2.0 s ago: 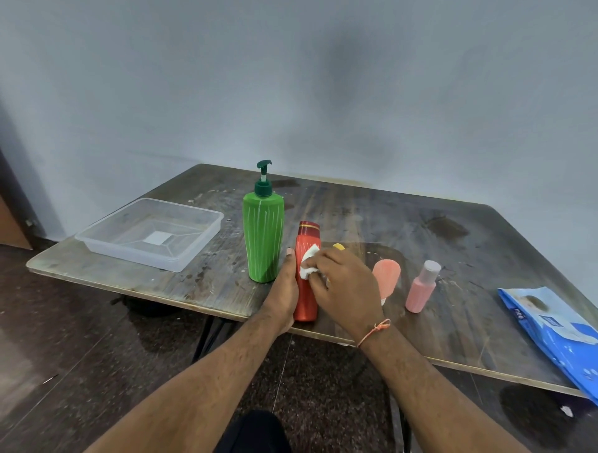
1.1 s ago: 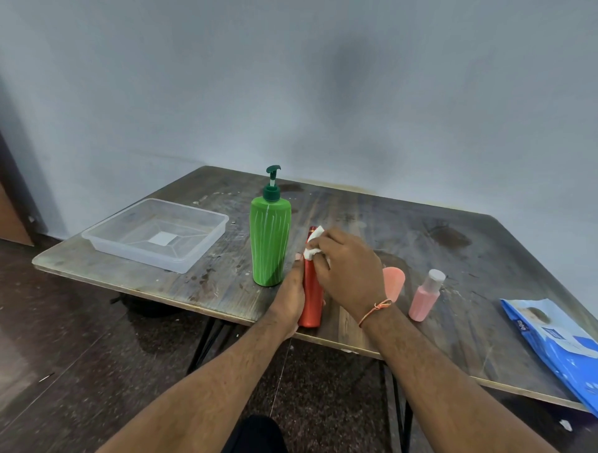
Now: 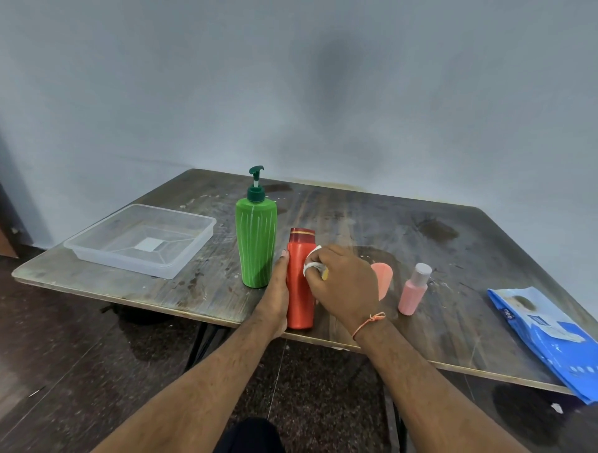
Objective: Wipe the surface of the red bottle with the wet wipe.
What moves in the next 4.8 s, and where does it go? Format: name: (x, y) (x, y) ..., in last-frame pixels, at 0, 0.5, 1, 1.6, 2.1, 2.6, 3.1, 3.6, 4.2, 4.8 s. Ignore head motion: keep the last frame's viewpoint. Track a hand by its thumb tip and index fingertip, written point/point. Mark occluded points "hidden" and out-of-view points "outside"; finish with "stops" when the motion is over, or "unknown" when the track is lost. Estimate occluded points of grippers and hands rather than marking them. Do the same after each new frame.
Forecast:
white wet wipe: (312, 260) (309, 252) (320, 254) (317, 267) (307, 278) (314, 286) (310, 304) (303, 295) (302, 268) (301, 261)
left hand: (285, 253)/(318, 262) (281, 251)/(317, 261) (281, 252)/(317, 269) (280, 251)/(316, 267) (279, 252)/(313, 268) (277, 253)/(310, 273) (278, 251)/(314, 277) (280, 252)/(315, 277) (282, 252)/(318, 268) (284, 252)/(318, 264)
right hand: (312, 263)/(309, 264) (313, 262)/(306, 258) (322, 259)/(317, 257) (319, 273)/(313, 272) (311, 290)/(303, 285) (320, 295)/(311, 291) (314, 312)/(306, 308) (309, 308)/(300, 303) (309, 283)/(298, 273) (300, 268)/(300, 249)

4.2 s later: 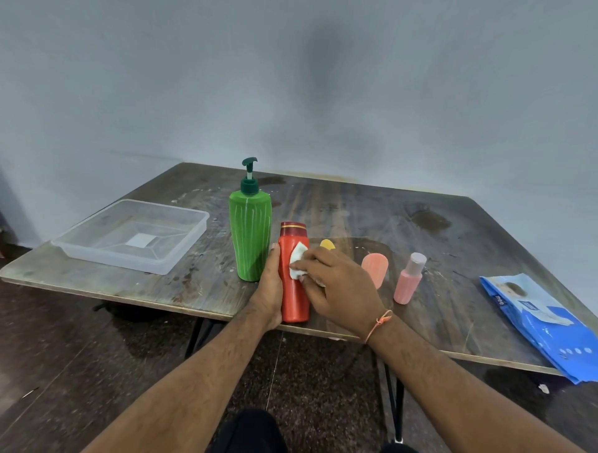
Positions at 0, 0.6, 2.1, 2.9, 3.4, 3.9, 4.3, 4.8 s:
red bottle: (293, 273) (295, 274) (301, 274) (311, 276) (317, 279) (320, 267) (322, 269) (329, 270)
white wet wipe: (298, 261) (297, 253) (295, 222) (308, 229) (312, 242) (303, 278) (306, 291) (321, 294)
left hand: (277, 245)/(314, 259) (279, 245)/(313, 255) (291, 253)/(318, 259) (322, 269)/(320, 256) (327, 291)/(326, 279) (322, 296)/(329, 293) (334, 304)/(329, 283) (340, 301)/(321, 265)
right hand: (305, 275)/(294, 266) (296, 261)/(296, 241) (310, 223)/(299, 215) (326, 233)/(312, 226) (333, 253)/(320, 241) (313, 294)/(306, 290) (325, 305)/(313, 307) (346, 307)/(334, 303)

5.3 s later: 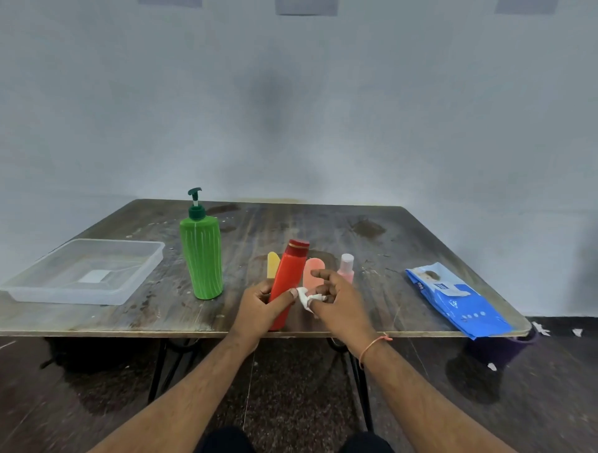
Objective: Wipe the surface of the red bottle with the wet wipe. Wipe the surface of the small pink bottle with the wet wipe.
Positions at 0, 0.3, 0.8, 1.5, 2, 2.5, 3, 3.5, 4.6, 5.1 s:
red bottle: (288, 280) (321, 287) (387, 271) (386, 262) stops
white wet wipe: (308, 299) (347, 309) (399, 306) (391, 298) (393, 298) (390, 298) (389, 299) (286, 299) (262, 309) (264, 307)
small pink bottle with white cap: (346, 273) (346, 273) (346, 273) (346, 273) (346, 273) (349, 279) (309, 296) (259, 290) (256, 290) (261, 288)
left hand: (296, 293)/(293, 287) (330, 299)/(323, 281) (398, 286)/(381, 265) (390, 270)/(380, 252) (394, 272)/(382, 243) (356, 258)/(352, 239) (308, 271)/(307, 260) (250, 265)/(257, 266) (253, 265)/(260, 268) (257, 267)/(261, 271)
right hand: (309, 301)/(310, 273) (346, 308)/(343, 285) (404, 306)/(401, 275) (395, 298)/(400, 268) (395, 298)/(402, 268) (395, 300)/(402, 267) (392, 305)/(395, 285) (294, 304)/(287, 294) (265, 313)/(261, 307) (265, 307)/(263, 303)

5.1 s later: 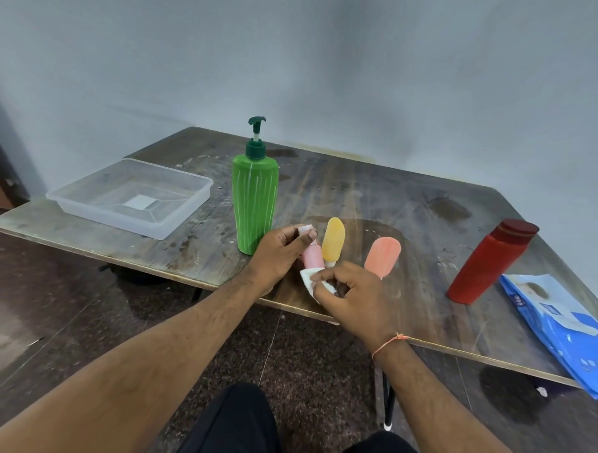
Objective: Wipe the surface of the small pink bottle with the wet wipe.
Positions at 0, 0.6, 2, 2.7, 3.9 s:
white wet wipe: (315, 282) (311, 279) (330, 262) (327, 272) (321, 272)
small pink bottle with white cap: (312, 256) (311, 255) (315, 268) (316, 273) (317, 268)
left hand: (314, 232)/(317, 237) (315, 233)/(320, 237) (320, 236)/(327, 237) (325, 244)/(324, 244) (325, 241)/(325, 247)
right hand: (316, 283)/(314, 276) (317, 281)/(312, 274) (332, 265)/(329, 258) (329, 274)/(322, 267) (324, 277)/(319, 270)

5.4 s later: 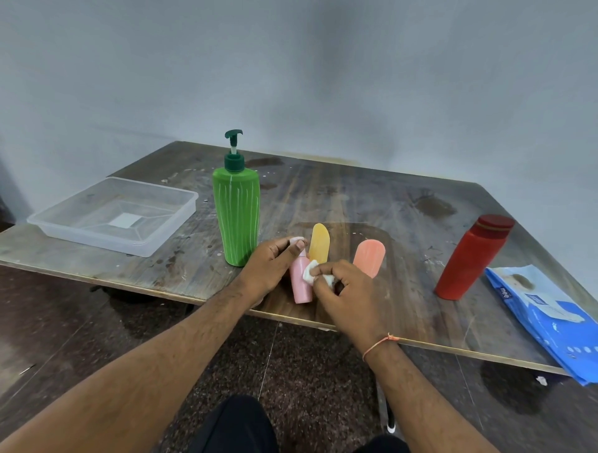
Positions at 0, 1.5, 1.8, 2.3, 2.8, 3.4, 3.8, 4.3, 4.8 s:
white wet wipe: (315, 274) (312, 282) (305, 284) (328, 266) (325, 267) (307, 279) (303, 292) (308, 289) (306, 275)
left hand: (302, 242)/(311, 243) (302, 241)/(312, 242) (303, 241)/(312, 244) (300, 241)/(305, 236) (281, 243)/(299, 237) (275, 243)/(294, 236) (279, 235)/(294, 232) (284, 237)/(298, 235) (290, 239)/(302, 236)
right hand: (317, 278)/(312, 274) (313, 286)/(307, 281) (309, 288)/(302, 281) (331, 270)/(328, 264) (328, 272)/(326, 265) (305, 287)/(306, 274) (307, 295)/(300, 286) (308, 290)/(304, 282) (309, 282)/(302, 273)

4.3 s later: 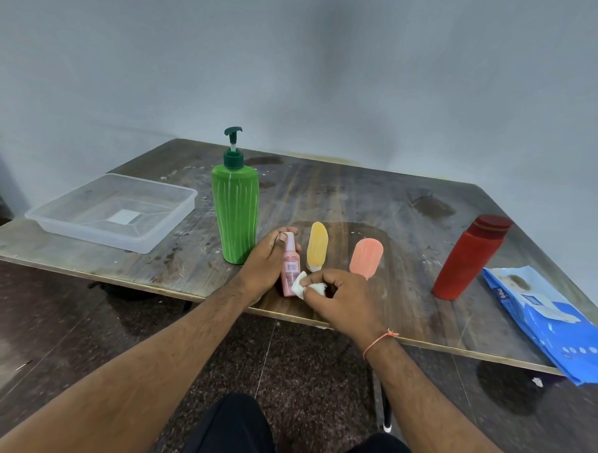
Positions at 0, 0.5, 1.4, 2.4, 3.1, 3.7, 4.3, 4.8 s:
white wet wipe: (306, 287) (304, 273) (303, 271) (303, 298) (305, 284) (306, 267) (304, 266) (313, 273)
small pink bottle with white cap: (291, 266) (293, 267) (299, 275) (296, 274) (298, 277) (296, 275) (297, 274) (293, 270)
left hand: (282, 235)/(296, 233) (288, 237)/(300, 234) (301, 244)/(310, 241) (304, 245)/(303, 246) (303, 246)/(303, 245) (291, 240)/(302, 238) (288, 239)/(304, 239) (284, 234)/(300, 239)
right hand: (306, 288)/(302, 280) (307, 280)/(301, 271) (306, 277)/(299, 268) (304, 298)/(295, 293) (308, 285)/(299, 281) (310, 273)/(303, 261) (303, 279)/(299, 259) (298, 281)/(308, 267)

